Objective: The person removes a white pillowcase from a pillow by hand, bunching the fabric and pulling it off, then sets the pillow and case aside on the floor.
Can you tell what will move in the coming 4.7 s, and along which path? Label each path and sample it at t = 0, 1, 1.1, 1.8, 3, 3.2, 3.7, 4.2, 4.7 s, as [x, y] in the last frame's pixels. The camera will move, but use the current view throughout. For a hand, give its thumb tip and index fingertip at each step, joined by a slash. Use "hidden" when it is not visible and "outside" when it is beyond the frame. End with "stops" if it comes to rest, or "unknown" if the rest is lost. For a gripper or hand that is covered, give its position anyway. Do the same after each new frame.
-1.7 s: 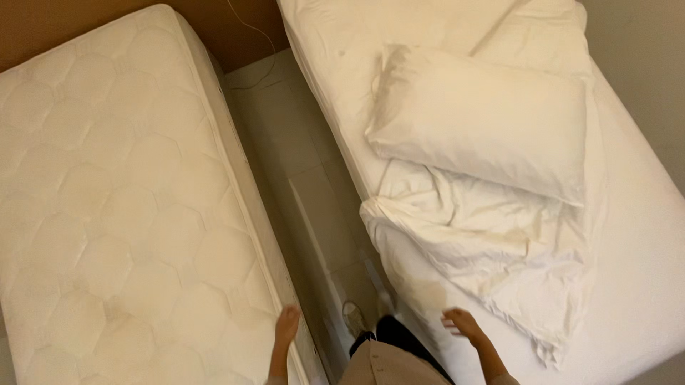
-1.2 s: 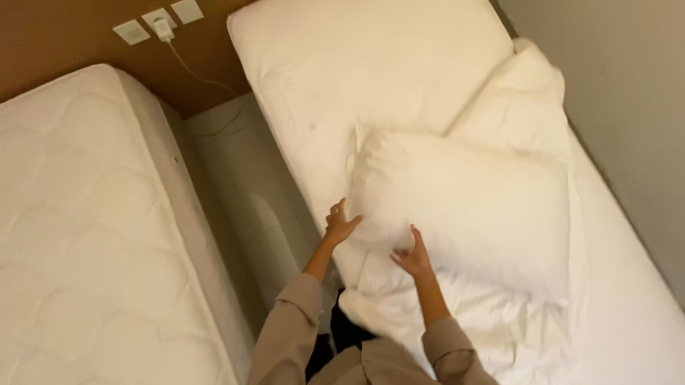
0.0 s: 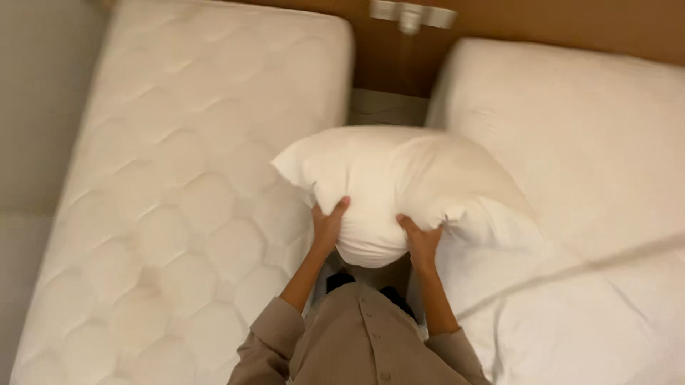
white pillowcase: [398, 187] [239, 122] [245, 124] [254, 135] [261, 143] [271, 134] [278, 129] [267, 151] [259, 157]
off-white pillow: [398, 187] [239, 122] [245, 124] [251, 133] [259, 141] [267, 130] [275, 124] [264, 147] [258, 153]
left hand: [353, 193]/[330, 193] [284, 149]/[295, 183] [288, 158]/[298, 173] [308, 198]/[291, 195] [335, 194]/[319, 192] [338, 178]/[323, 175] [339, 170]/[328, 158] [302, 220]/[293, 209] [268, 212]/[266, 203]
right hand: [391, 210]/[418, 206] [317, 173]/[299, 150] [316, 164]/[303, 153] [311, 152]/[295, 145] [335, 184]/[331, 183] [343, 161]/[341, 163] [350, 141]/[346, 142] [336, 163]/[334, 165] [340, 178]/[335, 181]

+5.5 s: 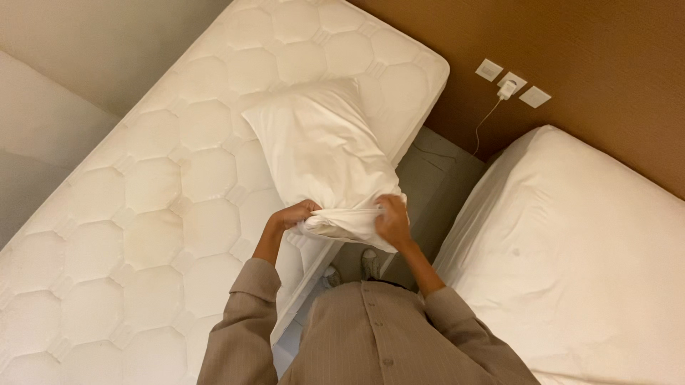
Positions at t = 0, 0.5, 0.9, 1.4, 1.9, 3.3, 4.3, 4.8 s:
left hand: [317, 223]/[327, 221] [324, 234]/[327, 220] [327, 232]/[317, 226] [324, 219]/[307, 211] [307, 218]/[314, 220] [332, 201]/[333, 199] [315, 198]/[318, 206] [321, 219]/[322, 224]
right hand: [381, 216]/[373, 205] [355, 217]/[351, 217] [349, 198]/[351, 206] [349, 201]/[350, 210] [346, 202]/[351, 212] [338, 224]/[335, 223] [320, 218]/[320, 198] [339, 216]/[333, 212]

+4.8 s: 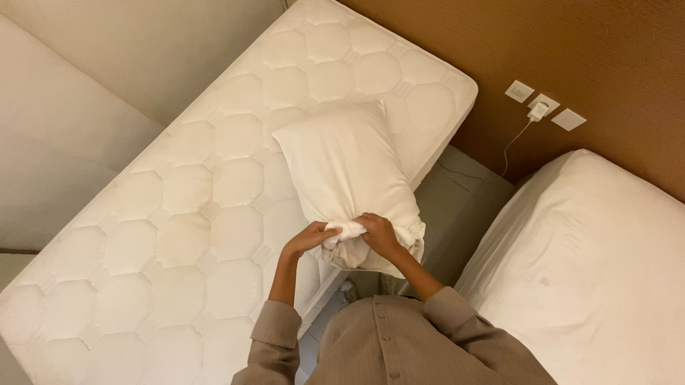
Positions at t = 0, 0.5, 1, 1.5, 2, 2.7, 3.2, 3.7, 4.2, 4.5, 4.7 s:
white pillowcase: [349, 180] [347, 173] [346, 171] [349, 165] [337, 165] [343, 167] [339, 166] [332, 161] [305, 167] [280, 192] [269, 199]
off-white pillow: [349, 184] [348, 182] [349, 184] [352, 184] [341, 183] [345, 184] [343, 181] [338, 175] [305, 184] [284, 202] [276, 209]
left hand: [340, 230]/[341, 235] [356, 239]/[351, 223] [337, 214]/[341, 208] [336, 216]/[343, 212] [353, 227]/[351, 207] [377, 215]/[372, 220] [391, 208]/[383, 209] [374, 196]/[370, 205] [294, 249]/[301, 228] [281, 265]/[285, 261] [283, 264]/[290, 265]
right hand: [358, 228]/[353, 224] [356, 220]/[364, 223] [355, 231]/[352, 212] [409, 222]/[407, 219] [375, 204]/[376, 210] [388, 224]/[402, 213] [403, 212]/[399, 209] [396, 191]/[394, 188] [309, 234]/[307, 233] [280, 248]/[289, 263] [276, 246]/[284, 255]

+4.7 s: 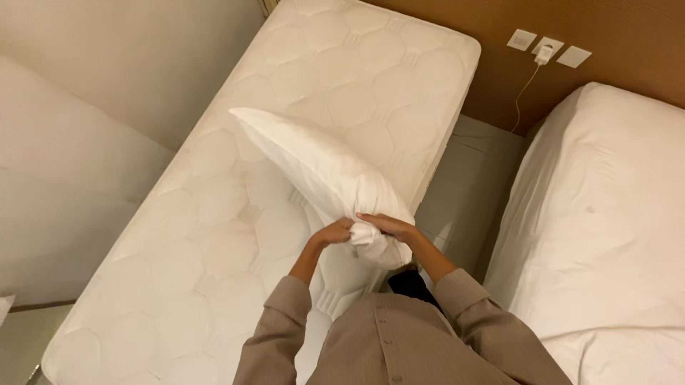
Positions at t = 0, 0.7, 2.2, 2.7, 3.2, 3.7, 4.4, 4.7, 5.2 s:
white pillowcase: [327, 176] [330, 166] [327, 168] [322, 178] [319, 177] [312, 196] stops
off-white pillow: [336, 185] [338, 176] [336, 179] [331, 188] [330, 192] [322, 202] [322, 211] [319, 213] [323, 207]
left hand: [351, 239]/[358, 239] [379, 233]/[378, 229] [371, 225]/[372, 212] [364, 226]/[361, 222] [362, 223]/[360, 229] [376, 249]/[358, 229] [356, 282]/[350, 282] [350, 243]/[341, 224] [349, 228]/[349, 228]
right hand: [353, 215]/[355, 227] [376, 211]/[383, 219] [379, 214]/[379, 205] [378, 246]/[388, 232] [380, 224]/[377, 228] [357, 216]/[358, 221] [342, 226]/[349, 227] [341, 228]/[337, 216] [383, 226]/[388, 216]

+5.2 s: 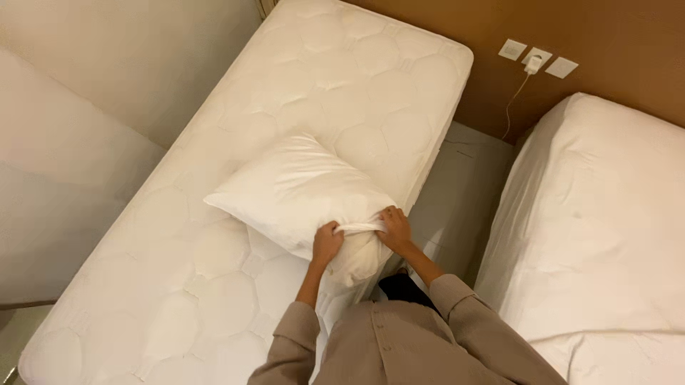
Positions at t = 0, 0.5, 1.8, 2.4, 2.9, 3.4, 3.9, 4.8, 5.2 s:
white pillowcase: [303, 196] [292, 191] [362, 134] [352, 138] [351, 135] [348, 120] [347, 121] [341, 131] [338, 146]
off-white pillow: [316, 209] [306, 204] [365, 152] [355, 161] [357, 157] [353, 145] [346, 145] [339, 149] [343, 166]
left hand: [342, 231]/[342, 230] [321, 242]/[307, 237] [347, 192]/[346, 185] [361, 188]/[361, 188] [380, 180]/[377, 184] [360, 175]/[345, 158] [356, 189]/[359, 181] [313, 187]/[323, 188] [336, 216]/[343, 218]
right hand: [376, 228]/[381, 219] [370, 210]/[367, 187] [411, 195]/[406, 187] [378, 194]/[375, 191] [413, 182]/[412, 182] [383, 167]/[392, 174] [370, 171]/[370, 170] [374, 191]/[372, 179] [387, 195]/[376, 197]

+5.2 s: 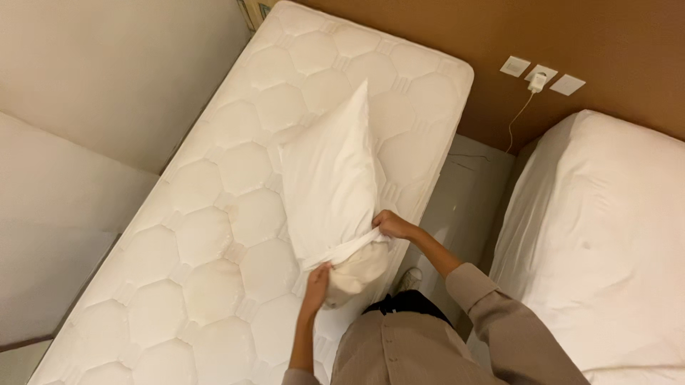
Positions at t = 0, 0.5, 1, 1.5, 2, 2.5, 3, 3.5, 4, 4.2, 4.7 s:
white pillowcase: [330, 184] [346, 185] [349, 186] [350, 183] [354, 190] [354, 188] [358, 181] [355, 186] [356, 181] [361, 174] [362, 167]
off-white pillow: [335, 205] [353, 209] [357, 211] [359, 211] [366, 216] [365, 215] [368, 213] [364, 214] [365, 211] [371, 208] [362, 204]
left hand: [329, 264]/[336, 264] [362, 254]/[364, 249] [376, 250]/[374, 243] [377, 243]/[375, 247] [359, 263]/[355, 259] [342, 257]/[341, 255] [359, 220]/[363, 227] [353, 256]/[341, 245] [343, 247]/[342, 240] [335, 236]/[342, 232] [373, 229]/[366, 236]
right hand: [383, 232]/[371, 233] [397, 241]/[399, 233] [397, 250]/[399, 242] [397, 239]/[391, 234] [402, 225]/[404, 229] [403, 228]/[401, 228] [362, 246]/[361, 234] [360, 235]/[364, 238] [362, 225]/[365, 232] [371, 213]/[372, 222] [389, 235]/[391, 242]

